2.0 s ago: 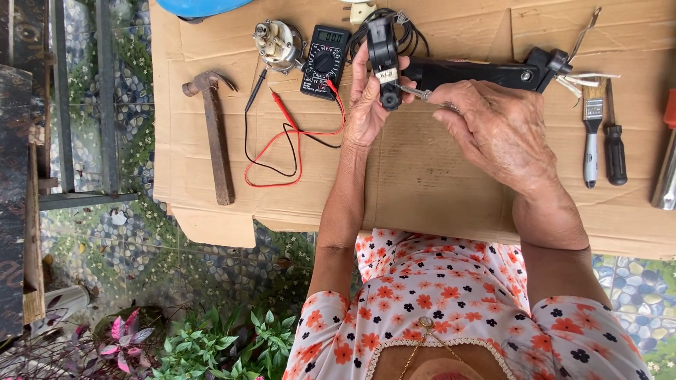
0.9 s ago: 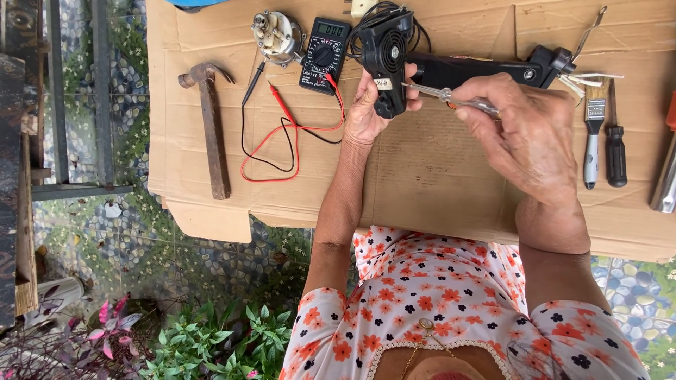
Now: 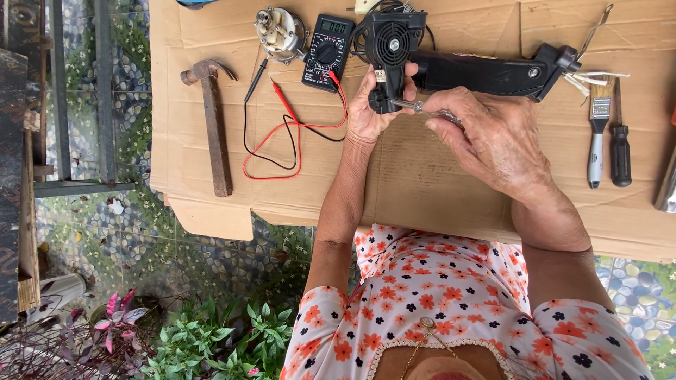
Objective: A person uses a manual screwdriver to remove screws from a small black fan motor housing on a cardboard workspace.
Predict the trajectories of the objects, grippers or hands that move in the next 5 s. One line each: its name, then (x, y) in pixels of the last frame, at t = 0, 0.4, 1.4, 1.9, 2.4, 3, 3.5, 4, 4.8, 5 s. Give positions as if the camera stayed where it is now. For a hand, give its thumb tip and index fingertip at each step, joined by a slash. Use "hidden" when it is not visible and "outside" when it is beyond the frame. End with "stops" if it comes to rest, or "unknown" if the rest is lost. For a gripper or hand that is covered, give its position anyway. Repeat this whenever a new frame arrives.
small black plastic fan housing: (393, 55) (397, 56) (397, 56) (389, 58) (384, 58) (392, 67) (401, 63) (399, 61) (418, 63) (416, 54)
clear-handled screwdriver: (425, 109) (424, 112) (438, 99) (446, 90) (456, 82) (461, 74) (461, 70) (469, 61) (480, 71) (489, 60)
left hand: (370, 74)/(391, 55) (374, 76)/(394, 55) (378, 73)/(393, 47) (368, 67)/(397, 56) (358, 65)/(413, 61) (363, 73)/(416, 69) (383, 74)/(409, 60) (380, 75)/(401, 62) (404, 79)/(417, 60) (399, 70)/(418, 54)
right hand: (435, 121)/(433, 111) (435, 125)/(434, 116) (446, 109)/(447, 99) (454, 99)/(457, 89) (467, 93)/(470, 81) (468, 86)/(471, 74) (481, 89)/(469, 69) (472, 64)/(494, 64) (484, 81)/(489, 56) (501, 76)/(503, 63)

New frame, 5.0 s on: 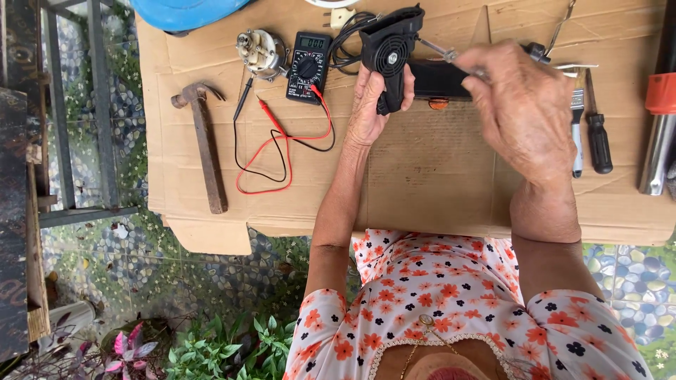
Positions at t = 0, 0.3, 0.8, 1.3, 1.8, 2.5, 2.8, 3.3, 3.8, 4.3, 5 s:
small black plastic fan housing: (390, 58) (406, 75) (422, 93) (441, 87) (443, 95) (449, 106) (450, 108) stops
clear-handled screwdriver: (454, 57) (482, 63) (481, 88) (518, 101) (506, 124) (504, 135) (503, 134) (505, 142) (495, 145) stops
left hand: (375, 74)/(392, 58) (391, 90)/(408, 70) (402, 103)/(422, 88) (423, 95)/(441, 81) (424, 95)/(444, 77) (427, 100)/(455, 106) (429, 101)/(456, 106) (440, 112)/(457, 97) stops
right hand: (467, 71)/(467, 59) (485, 61)/(501, 54) (499, 93)/(501, 64) (527, 115)/(535, 93) (503, 130)/(516, 121) (509, 143)/(519, 136) (507, 143)/(516, 136) (505, 147)/(514, 145) (493, 151)/(503, 148) (497, 153)/(506, 151) (490, 155)/(500, 151)

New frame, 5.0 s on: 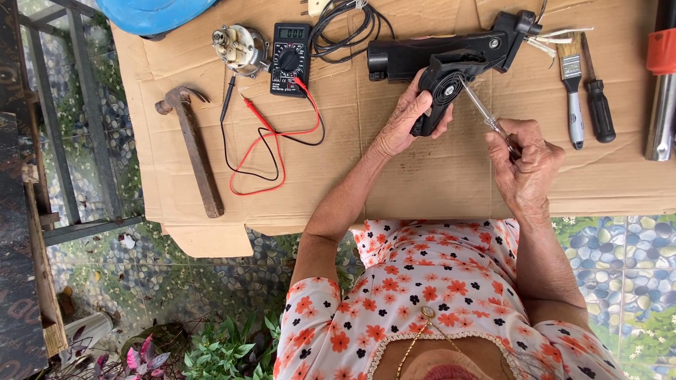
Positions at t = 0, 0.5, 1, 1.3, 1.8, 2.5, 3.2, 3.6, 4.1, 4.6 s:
clear-handled screwdriver: (492, 122) (505, 124) (497, 122) (494, 125) (495, 126) (490, 123) (485, 126) (485, 124) (471, 139) (475, 139)
left hand: (427, 95)/(444, 71) (418, 91)/(440, 76) (423, 92)/(444, 77) (424, 94)/(442, 76) (423, 94)/(445, 82) (421, 93)/(442, 77) (415, 89)/(437, 75) (417, 89)/(438, 71) (425, 96)/(441, 71) (415, 92)/(441, 83)
right hand: (487, 133)/(498, 128) (501, 130)/(511, 126) (498, 131)/(505, 124) (495, 134)/(502, 131) (493, 132)/(503, 128) (491, 131)/(499, 130) (487, 133)/(493, 133) (486, 129)/(493, 128) (469, 149)/(477, 138) (476, 147)/(482, 137)

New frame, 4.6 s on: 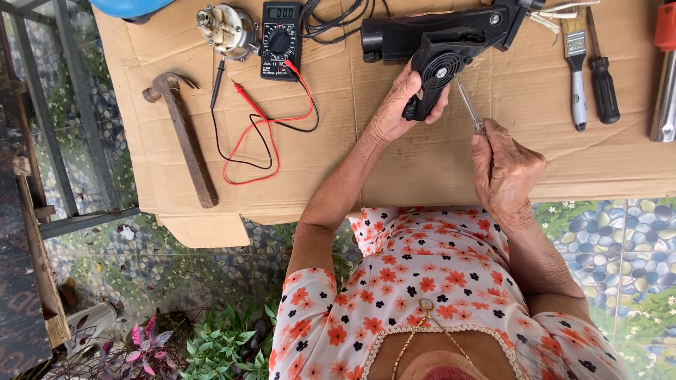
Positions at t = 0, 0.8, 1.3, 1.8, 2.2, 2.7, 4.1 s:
left hand: (414, 74)/(441, 64) (416, 72)/(443, 66) (413, 77)/(439, 68) (409, 71)/(441, 78) (410, 72)/(441, 79) (424, 81)/(440, 51) (415, 75)/(442, 68)

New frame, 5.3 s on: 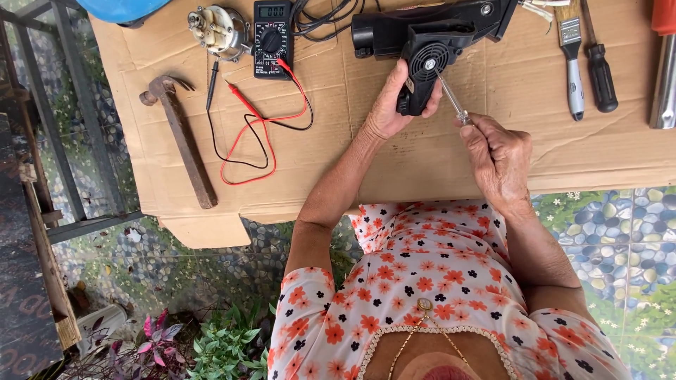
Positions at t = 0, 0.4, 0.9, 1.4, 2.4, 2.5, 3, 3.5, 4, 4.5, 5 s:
small black plastic fan housing: (428, 65) (433, 66) (434, 65) (434, 65) (441, 68) (442, 68) (445, 68) (450, 67) (450, 67) (451, 75) (456, 79)
clear-handled screwdriver: (462, 115) (474, 111) (475, 109) (462, 116) (469, 106) (469, 106) (480, 119) (481, 106) (480, 113) (488, 94) (490, 79)
left hand: (401, 62)/(434, 71) (409, 65)/(438, 50) (410, 63)/(437, 53) (407, 60)/(440, 67) (417, 63)/(442, 66) (418, 64)/(442, 65) (420, 65)/(449, 56) (430, 70)/(449, 49) (427, 68)/(450, 50) (427, 70)/(452, 75) (432, 72)/(459, 71)
right hand: (464, 128)/(458, 120) (478, 116)/(481, 103) (479, 109)/(481, 108) (468, 121)/(472, 113) (479, 115)/(477, 105) (480, 116)/(478, 108) (484, 125)/(487, 119) (490, 114)/(490, 103) (484, 117)/(486, 104) (497, 106)/(498, 92) (527, 82)/(505, 73)

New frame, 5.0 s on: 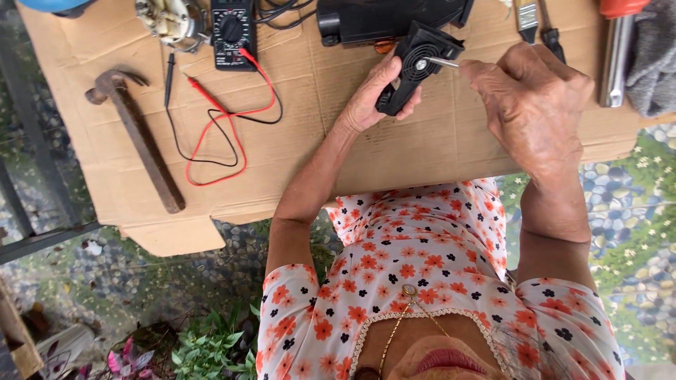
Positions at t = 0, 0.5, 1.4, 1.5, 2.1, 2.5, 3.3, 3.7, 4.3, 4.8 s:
clear-handled screwdriver: (452, 64) (453, 63) (465, 71) (465, 70) (448, 68) (467, 71) (451, 79) (450, 73) (447, 73) (444, 76)
left hand: (394, 59)/(420, 57) (394, 56)/(418, 56) (391, 54)/(414, 60) (392, 56)/(416, 59) (394, 56)/(417, 63) (399, 59)/(424, 50) (398, 61)/(426, 48) (394, 58)/(421, 43) (393, 57)/(421, 43) (398, 58)/(417, 33)
right hand: (487, 67)/(467, 58) (497, 65)/(470, 56) (487, 79)/(481, 67) (486, 80)/(483, 68) (487, 81)/(461, 68) (506, 76)/(469, 59) (483, 87)/(460, 74) (483, 86)/(466, 69) (476, 84)/(462, 69) (471, 93)/(460, 73)

